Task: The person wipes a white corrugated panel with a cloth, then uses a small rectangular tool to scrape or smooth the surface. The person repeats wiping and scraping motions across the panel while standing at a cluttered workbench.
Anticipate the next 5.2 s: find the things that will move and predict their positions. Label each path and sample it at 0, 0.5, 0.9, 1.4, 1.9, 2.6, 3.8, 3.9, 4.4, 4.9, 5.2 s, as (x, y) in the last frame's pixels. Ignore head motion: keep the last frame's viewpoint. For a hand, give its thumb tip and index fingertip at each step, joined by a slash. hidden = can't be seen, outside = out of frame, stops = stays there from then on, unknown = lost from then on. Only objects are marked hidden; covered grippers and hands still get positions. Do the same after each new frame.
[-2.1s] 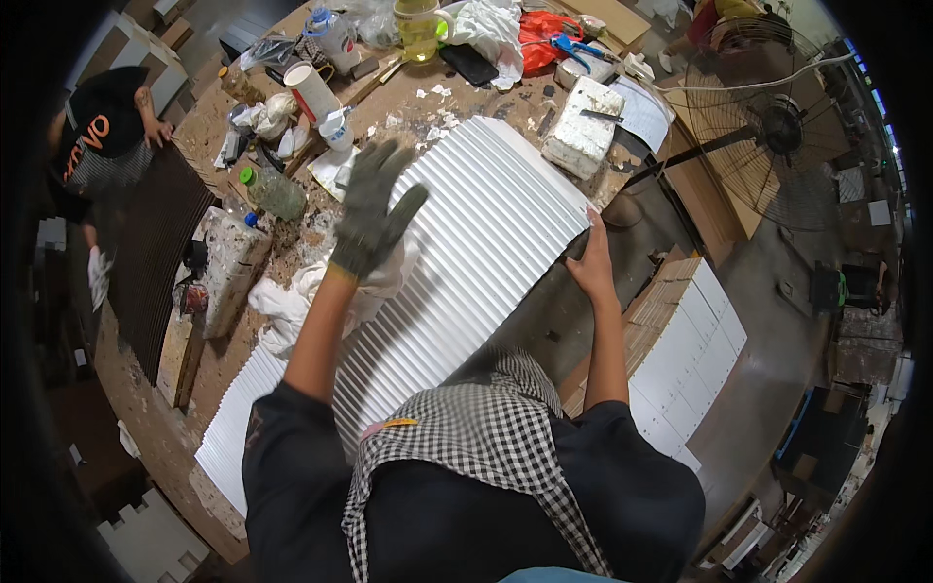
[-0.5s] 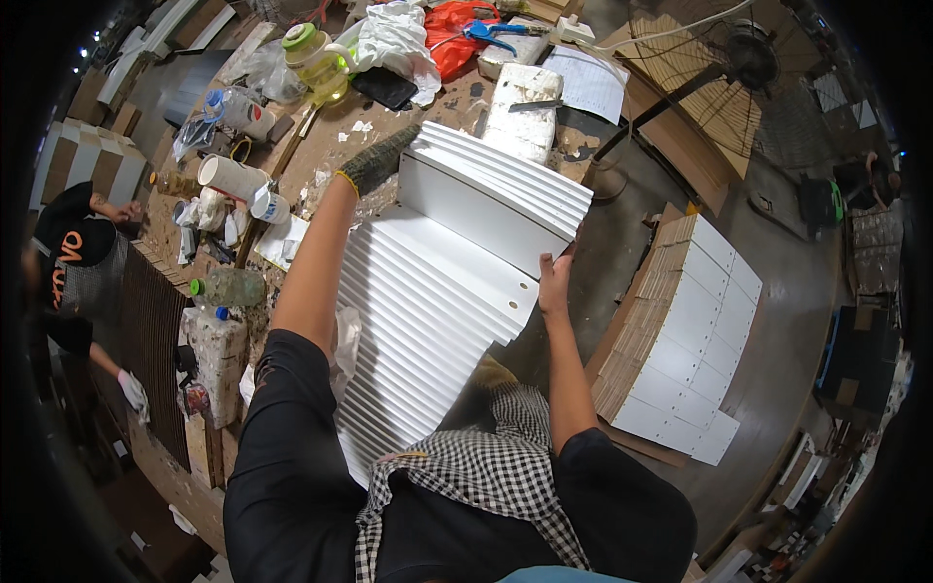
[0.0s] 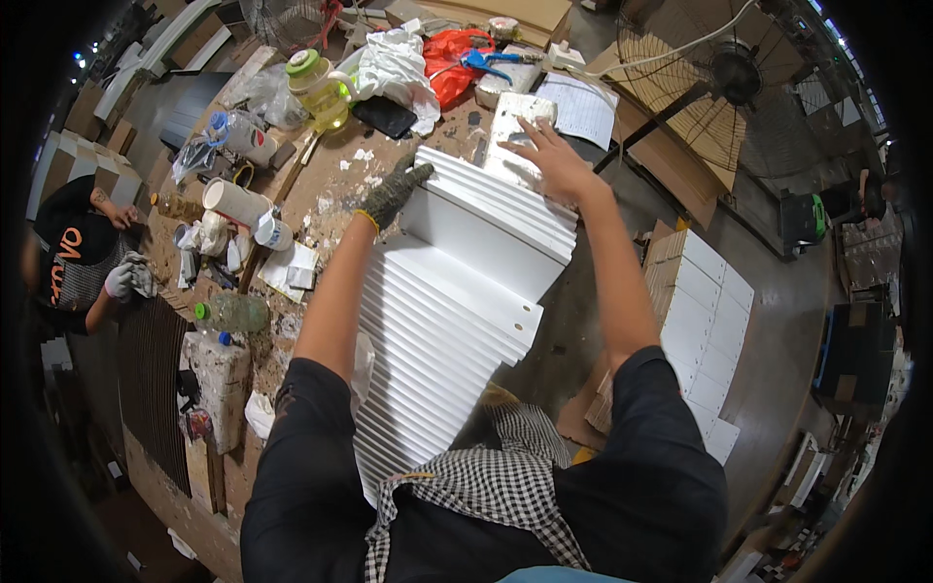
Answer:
row of white panels: (445, 313) (449, 309) (448, 315) (448, 315) (438, 317) (434, 328) (419, 345) (420, 346) (426, 341) (427, 339) (397, 371)
crumpled white cloth: (362, 367) (362, 367) (362, 367) (362, 367) (362, 367) (362, 367) (362, 367) (362, 367) (362, 367) (362, 367) (333, 385)
left hand: (435, 167)/(422, 150) (437, 168)/(424, 154) (422, 173)/(420, 159) (421, 166)/(429, 170) (397, 223)/(402, 214) (395, 244)/(405, 235) (370, 258)/(370, 258) (369, 259)/(369, 253) (382, 222)/(393, 203) (382, 183)/(391, 179) (378, 309)/(361, 257)
right hand: (545, 170)/(513, 141) (544, 192)/(486, 155) (568, 186)/(570, 147) (570, 254)/(583, 235) (545, 320)/(544, 294) (546, 326)/(531, 303) (502, 370)/(508, 313) (501, 373)/(507, 314) (527, 351)/(554, 273) (555, 278)/(549, 259) (536, 341)/(560, 306)

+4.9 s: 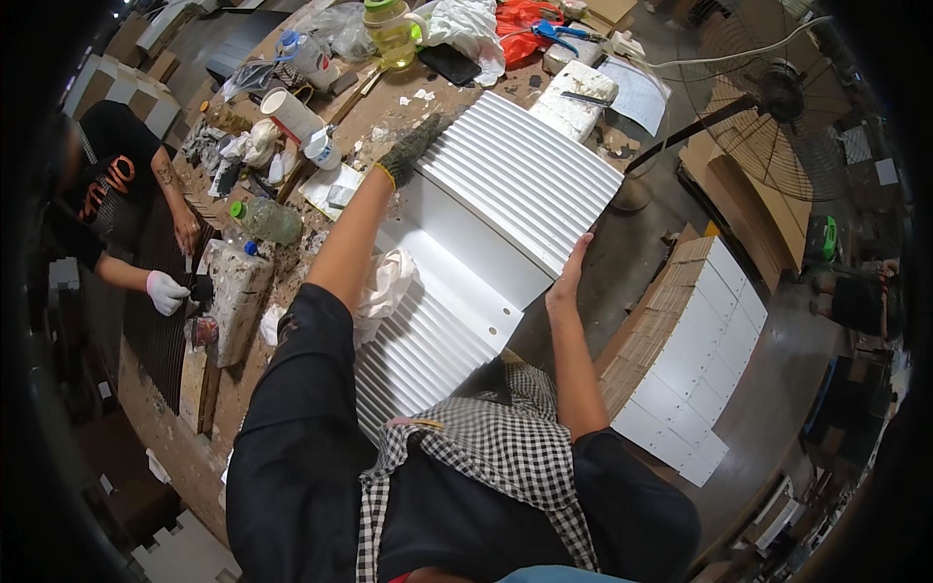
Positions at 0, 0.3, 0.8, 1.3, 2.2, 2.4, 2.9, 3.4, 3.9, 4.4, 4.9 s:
row of white panels: (459, 277) (426, 299) (374, 353) (352, 374) (360, 359) (376, 358) (387, 342) (412, 308) (452, 280) (435, 296) (440, 298)
crumpled white cloth: (385, 291) (358, 303) (250, 350) (232, 379) stops
left hand: (445, 123)/(452, 123) (423, 232)/(414, 183) (221, 348)/(210, 323) (252, 483)/(237, 495) (274, 485)/(284, 501) (282, 478)/(289, 497) (283, 474)/(288, 489) (299, 323)/(291, 303) (402, 202)/(416, 189) (393, 213)/(408, 201) (414, 188)/(419, 190)
right hand: (594, 238)/(589, 224) (569, 289)/(596, 262) (486, 373)/(469, 334) (497, 349)/(465, 322) (474, 328)/(476, 294) (482, 312)/(484, 275) (513, 236)/(525, 209) (483, 215)/(503, 197) (564, 289)/(559, 271) (546, 308)/(529, 285) (550, 301)/(544, 279)

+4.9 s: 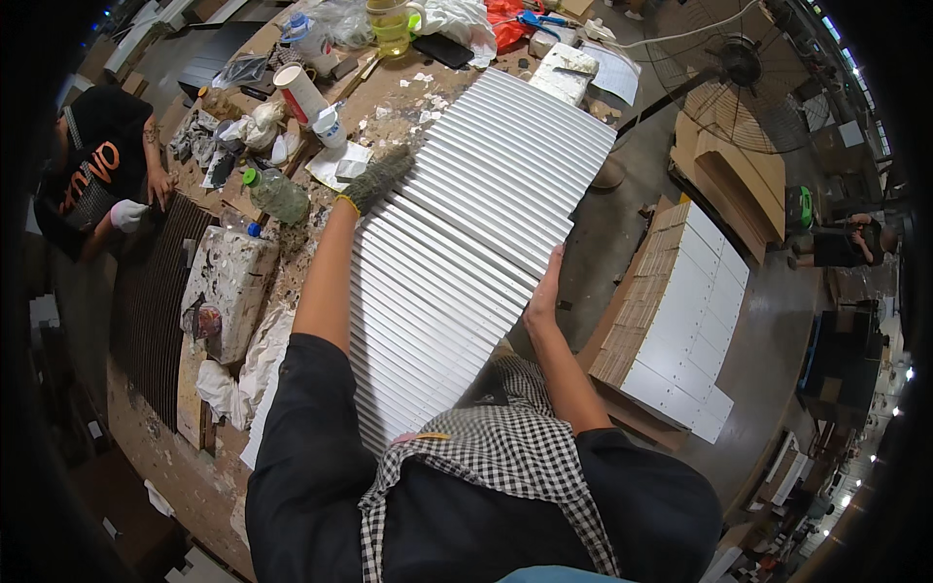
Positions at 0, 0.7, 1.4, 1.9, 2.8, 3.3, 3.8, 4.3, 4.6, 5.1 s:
row of white panels: (445, 270) (444, 244) (460, 236) (461, 233) (429, 276) (427, 258) (424, 267) (404, 314) (399, 332) (407, 324)
left hand: (410, 161)/(411, 166) (422, 134)/(423, 152) (447, 107)/(453, 109) (440, 101)/(444, 121) (358, 223)/(367, 211) (334, 227)/(340, 222) (361, 215)/(351, 190) (378, 412)/(348, 369) (376, 450)/(337, 417) (359, 443)/(328, 421)
right hand: (557, 249)/(544, 234) (581, 198)/(567, 187) (592, 150)/(587, 142) (606, 178)/(586, 162) (518, 307)/(507, 294) (495, 297)/(498, 288) (484, 276)/(516, 252) (404, 330)/(433, 281) (395, 351)/(418, 303) (387, 343)/(409, 294)

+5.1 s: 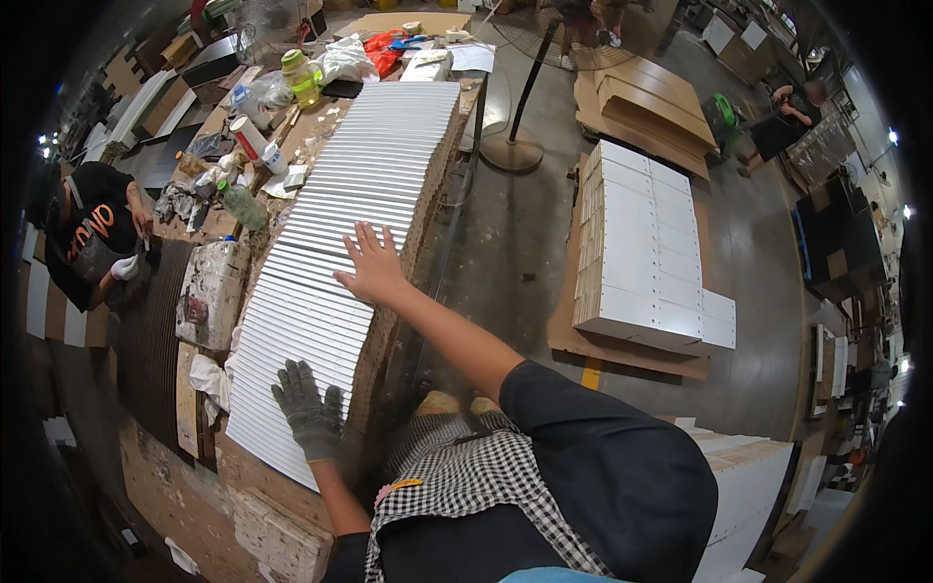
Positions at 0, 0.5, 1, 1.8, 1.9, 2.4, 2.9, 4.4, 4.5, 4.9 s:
row of white panels: (347, 255) (313, 304) (311, 333) (327, 333) (319, 346) (327, 336) (335, 335) (353, 292) stops
left hand: (331, 389)/(298, 364) (342, 377)/(306, 354) (248, 411)/(237, 389) (253, 428)/(255, 410) (248, 424)/(250, 406) (263, 343)/(266, 324) (269, 310)/(269, 291) (289, 245)/(294, 238) (288, 245)/(292, 238) (281, 254)/(285, 245)
right hand: (334, 275)/(346, 236) (345, 263)/(357, 225) (378, 392)/(405, 366) (364, 440)/(368, 431) (362, 438)/(376, 430) (368, 376)/(387, 360) (389, 352)/(411, 335) (421, 248)/(414, 248) (421, 247)/(411, 247) (426, 256)/(424, 254)

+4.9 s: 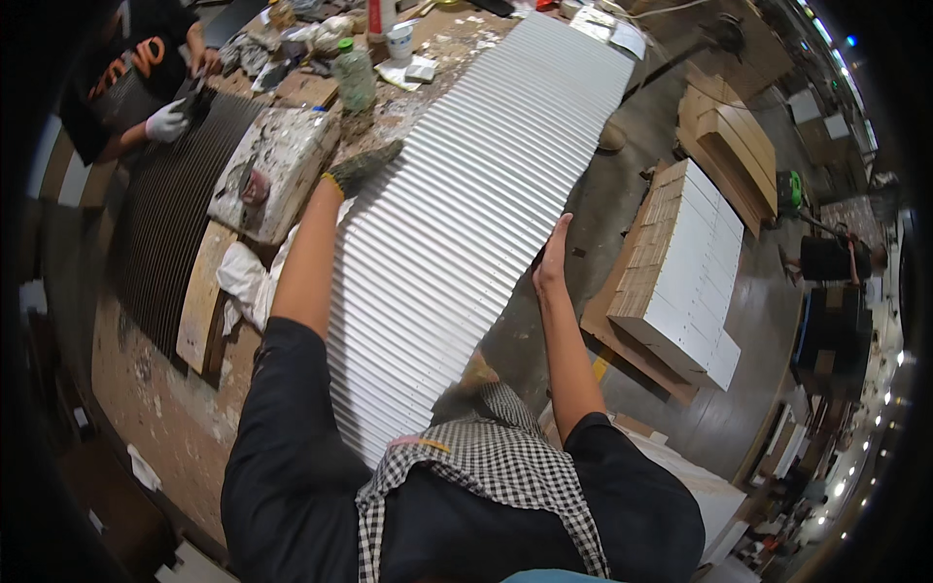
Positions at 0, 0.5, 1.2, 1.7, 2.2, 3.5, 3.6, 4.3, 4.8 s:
row of white panels: (452, 219) (470, 201) (437, 239) (411, 283) (402, 304) (425, 271) (425, 257) (442, 213) (456, 201)
left hand: (379, 146)/(380, 137) (422, 120)/(421, 126) (318, 229)/(326, 203) (269, 327)/(283, 304) (295, 312)/(301, 309) (356, 213)/(356, 205) (352, 220)/(353, 211) (350, 165)/(350, 154) (388, 146)/(393, 137)
right hand: (570, 214)/(547, 206) (600, 171)/(566, 159) (574, 276)/(568, 259) (454, 382)/(447, 373) (424, 400)/(428, 383) (471, 305)/(493, 290) (485, 299)/(502, 284) (526, 239)/(538, 230) (552, 195)/(547, 194)

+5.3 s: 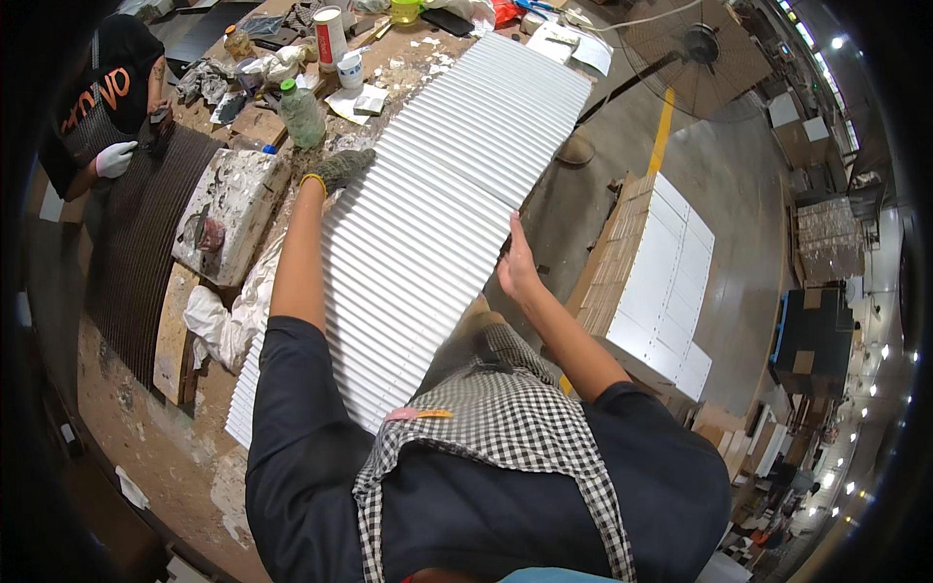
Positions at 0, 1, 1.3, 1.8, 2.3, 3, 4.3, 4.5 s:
row of white panels: (423, 226) (456, 168) (460, 164) (472, 163) (473, 162) (420, 211) (367, 304) (360, 311)
left hand: (359, 156)/(367, 150) (409, 107)/(414, 120) (438, 78)/(440, 74) (470, 54)/(463, 50) (466, 60)/(460, 58) (522, 233)/(516, 196) (368, 462)/(330, 452) (389, 490)/(352, 483)
right hand: (518, 215)/(503, 218) (542, 165)/(531, 170) (563, 129)/(545, 135) (579, 107)/(567, 111) (579, 112)/(567, 113) (514, 120)/(533, 97) (465, 261)/(473, 258) (485, 284)/(485, 270)

